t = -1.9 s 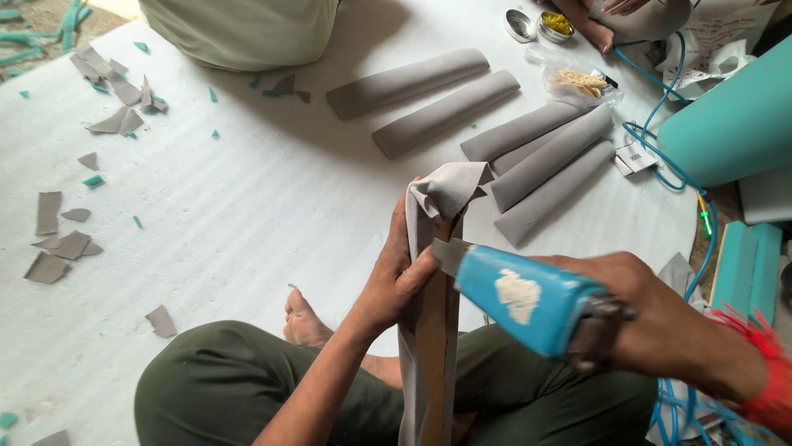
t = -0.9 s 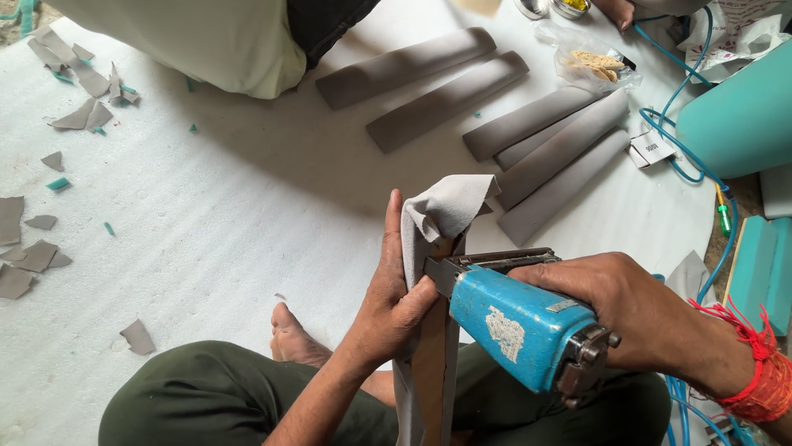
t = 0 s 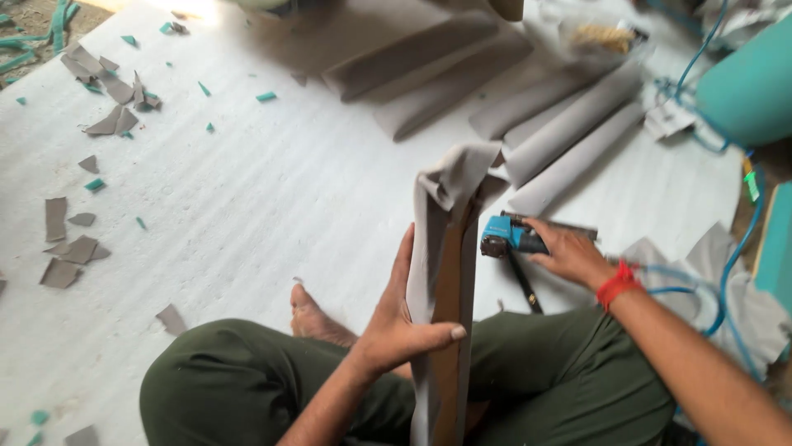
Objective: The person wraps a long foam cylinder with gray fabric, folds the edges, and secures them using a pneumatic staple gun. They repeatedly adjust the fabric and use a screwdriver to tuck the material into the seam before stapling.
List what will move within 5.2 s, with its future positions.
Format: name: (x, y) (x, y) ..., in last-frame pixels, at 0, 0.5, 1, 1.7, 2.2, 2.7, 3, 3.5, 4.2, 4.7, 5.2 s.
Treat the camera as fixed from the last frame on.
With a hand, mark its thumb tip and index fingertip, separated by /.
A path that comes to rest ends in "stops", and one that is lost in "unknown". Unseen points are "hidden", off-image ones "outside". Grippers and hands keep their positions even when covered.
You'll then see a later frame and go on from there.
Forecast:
blue pneumatic staple gun: (522, 237) (536, 274) stops
long padded board wrapped in gray fabric: (443, 310) (443, 300) (389, 382) (412, 394) (431, 393) (429, 401) (430, 401) (440, 395) (428, 410) stops
left hand: (456, 328)/(411, 224) (464, 265)/(434, 198) (394, 366)/(378, 308) (400, 412)/(393, 350) (429, 422)/(421, 346) (421, 440)/(443, 361) (445, 421)/(435, 375) (464, 392)/(463, 378) (450, 379)/(440, 369) (447, 375)/(438, 367) (456, 384)/(447, 371)
right hand: (525, 259)/(523, 219) (458, 291)/(437, 272) (402, 398)/(398, 374) (449, 331)/(434, 334) (458, 346)/(437, 356) (460, 358)/(442, 362) (449, 368)/(438, 379) (469, 364)/(455, 380) (466, 363)/(439, 376) (467, 365)/(447, 376) (452, 371)/(444, 384)

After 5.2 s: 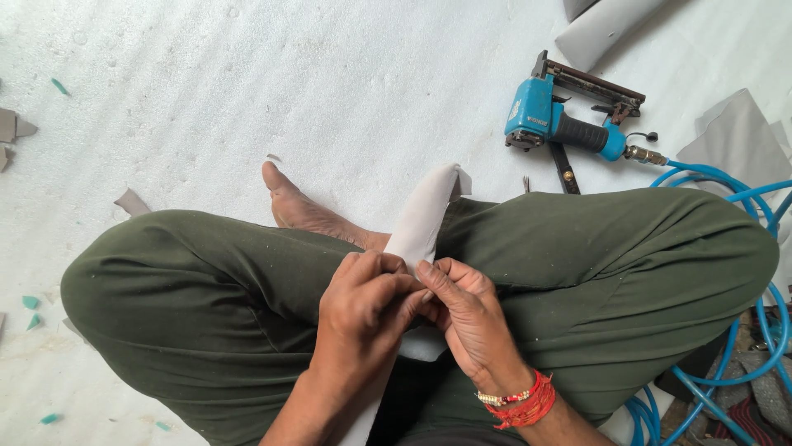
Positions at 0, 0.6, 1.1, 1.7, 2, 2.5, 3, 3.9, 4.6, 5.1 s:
long padded board wrapped in gray fabric: (391, 316) (401, 316) (402, 312) (408, 315) (408, 319) (405, 320) (408, 320) (404, 325) stops
left hand: (424, 296)/(414, 281) (424, 178)/(398, 169) (453, 211)/(402, 161) (448, 263)/(419, 192) (450, 273)/(420, 190) (447, 273)/(414, 191) (448, 278)/(411, 195) (449, 280)/(408, 192) (444, 281)/(403, 193) (462, 184)/(413, 146)
right hand: (431, 266)/(421, 277) (449, 260)/(432, 262) (448, 260)/(427, 258) (454, 283)/(422, 264) (450, 287)/(438, 284) (440, 290)/(430, 286) (449, 281)/(446, 275) (444, 291)/(433, 284) (441, 288)/(430, 284) (440, 280)/(429, 277)

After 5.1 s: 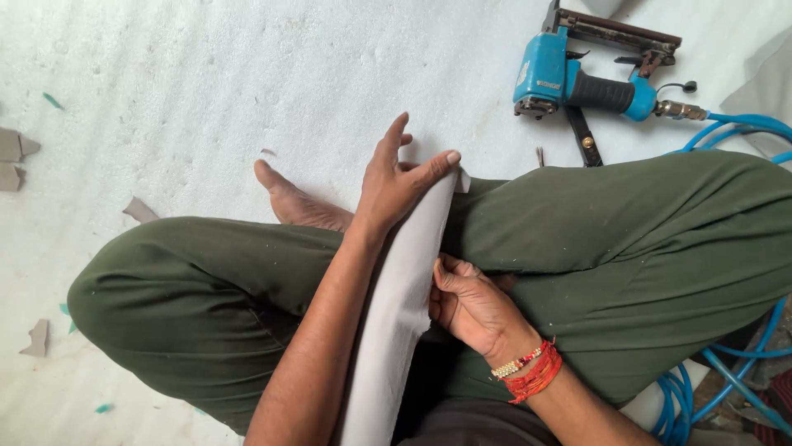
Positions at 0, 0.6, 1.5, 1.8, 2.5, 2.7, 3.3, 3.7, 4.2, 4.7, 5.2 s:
blue pneumatic staple gun: (584, 74) (584, 74) (584, 74) (593, 64) (748, 246) (544, 262) (547, 260) (551, 259) (572, 221) (584, 232) (639, 148)
long padded board wrapped in gray fabric: (398, 316) (385, 323) (363, 302) (349, 296) (362, 307) (363, 307) (375, 309) (373, 305) stops
left hand: (453, 160)/(401, 119) (412, 273)/(384, 211) (352, 252)/(374, 190) (338, 262)/(355, 185) (355, 260)/(361, 170) (366, 260)/(361, 171) (380, 269)/(365, 174) (379, 270)/(361, 179) (374, 273)/(361, 185) (373, 274)/(361, 185) (378, 260)/(359, 175)
right hand: (435, 263)/(424, 260) (419, 264)/(408, 264) (566, 141)/(594, 28) (606, 123)/(625, 0) (614, 265)/(605, 201) (576, 342)/(547, 295) (552, 327)/(558, 267) (541, 332)/(528, 292) (568, 300)/(606, 214) (581, 305)/(620, 217) (624, 237)/(597, 119)

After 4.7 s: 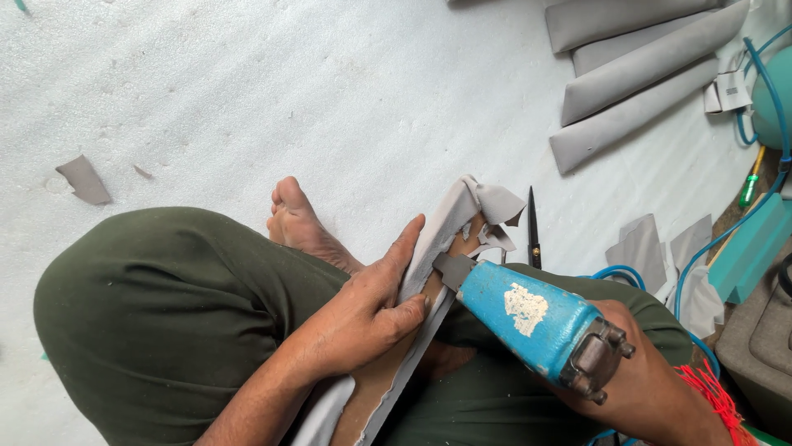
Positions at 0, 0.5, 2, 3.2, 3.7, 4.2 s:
blue pneumatic staple gun: (532, 320) (582, 270) (494, 191) stops
long padded board wrapped in gray fabric: (396, 337) (388, 335) (408, 310) (382, 293) (397, 283) (407, 268)
left hand: (418, 306)/(415, 223) (419, 295)/(408, 214) (397, 344)/(421, 260) (442, 173)/(414, 159) (450, 211)/(415, 155) (458, 227)/(430, 172)
right hand: (546, 373)/(575, 312) (592, 324)/(585, 243) (463, 262)/(428, 263) (442, 249)/(430, 249) (440, 251)/(430, 252) (436, 253)/(423, 240)

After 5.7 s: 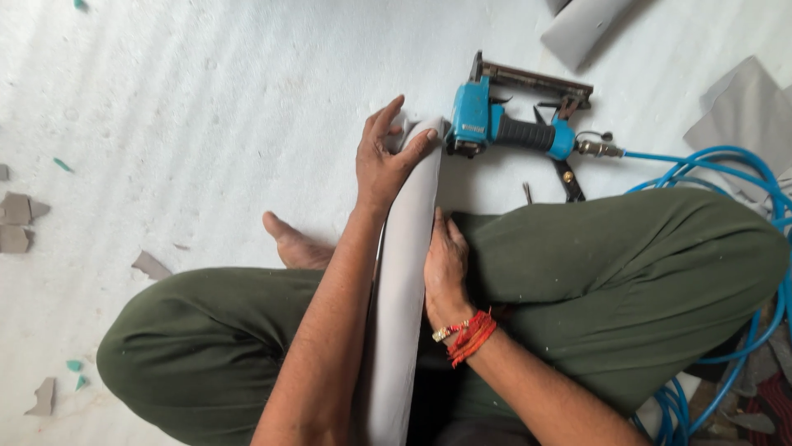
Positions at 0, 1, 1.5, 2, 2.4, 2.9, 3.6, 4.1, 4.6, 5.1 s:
blue pneumatic staple gun: (511, 119) (511, 119) (511, 119) (511, 119) (511, 119) (511, 119) (511, 119) (523, 106) (639, 237) (561, 288)
long padded board wrapped in gray fabric: (401, 287) (398, 301) (398, 305) (403, 303) (407, 299) (398, 323) (380, 312) (359, 313) (372, 322) (377, 330)
left hand: (434, 139)/(401, 101) (430, 236)/(393, 180) (424, 273)/(393, 217) (448, 126)/(417, 83) (453, 180)/(414, 115) (426, 269)/(402, 214) (368, 297)/(356, 225) (342, 305)/(345, 232) (358, 309)/(353, 231) (370, 318)/(361, 233)
right hand: (439, 213)/(415, 218) (439, 221)/(420, 214) (439, 225)/(414, 218) (440, 228)/(413, 227) (446, 229)/(421, 226) (434, 246)/(413, 254) (467, 177)/(481, 158) (523, 136)/(509, 57) (606, 343)/(579, 283) (602, 356)/(599, 276)

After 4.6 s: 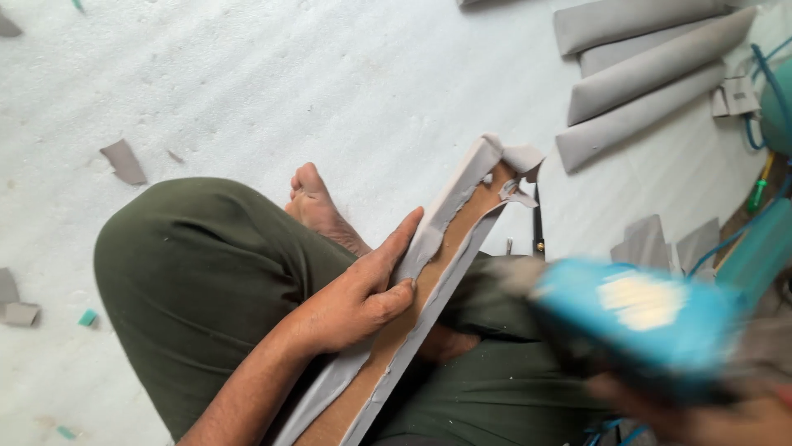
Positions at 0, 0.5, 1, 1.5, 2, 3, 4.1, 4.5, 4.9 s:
blue pneumatic staple gun: (625, 316) (518, 338) (523, 331) (540, 309) (532, 300) (528, 285) (636, 253) (636, 253) hidden
long padded board wrapped in gray fabric: (406, 307) (402, 317) (406, 311) (411, 301) (409, 306) (402, 307) outside (406, 372) (478, 315)
left hand: (407, 289)/(415, 215) (407, 303)/(417, 220) (409, 299)/(415, 219) (410, 290)/(423, 214) (406, 303)/(415, 228) (408, 299)/(416, 226) outside/(357, 404) (402, 406)/(390, 293) (472, 335)/(429, 214)
right hand: (573, 386)/(557, 336) (534, 400)/(547, 337) (531, 389)/(527, 332) (541, 368)/(536, 340) (549, 369)/(525, 342) (556, 339)/(556, 302) (608, 245)/(637, 220) (571, 390)/(532, 344) (497, 381)/(485, 308)

